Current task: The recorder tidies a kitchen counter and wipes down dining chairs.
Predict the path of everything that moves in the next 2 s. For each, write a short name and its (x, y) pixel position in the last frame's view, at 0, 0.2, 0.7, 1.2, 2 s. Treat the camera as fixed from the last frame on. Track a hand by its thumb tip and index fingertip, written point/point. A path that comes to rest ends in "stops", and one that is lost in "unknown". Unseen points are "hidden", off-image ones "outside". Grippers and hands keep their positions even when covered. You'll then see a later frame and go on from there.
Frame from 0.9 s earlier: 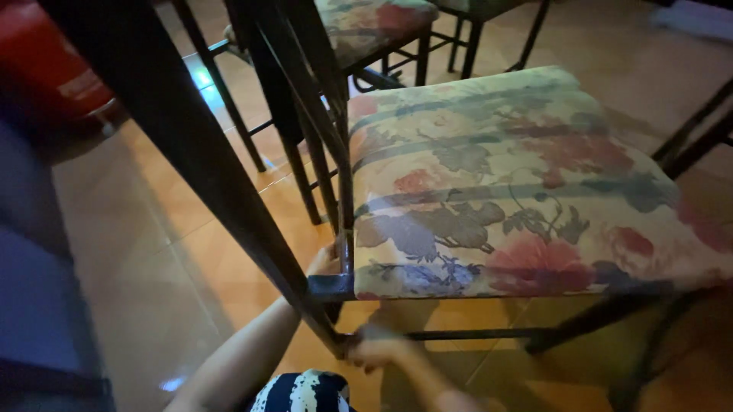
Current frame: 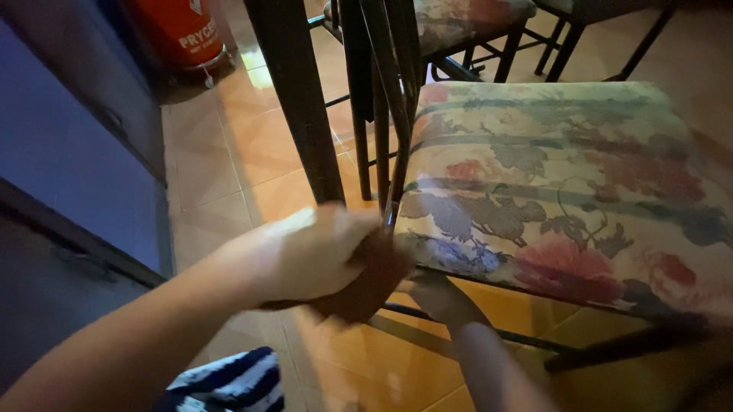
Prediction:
brown cleaning cloth: (364, 280) (345, 172) (369, 234) (371, 242) (484, 257)
left hand: (357, 270)/(373, 248) (393, 189)/(395, 145) (415, 220)/(393, 193) (391, 233)/(388, 208) (516, 307)/(545, 280)
right hand: (377, 278)/(378, 258) (378, 292)/(373, 257) (384, 278)/(386, 269) (437, 287)/(427, 268) (552, 196)/(571, 169)

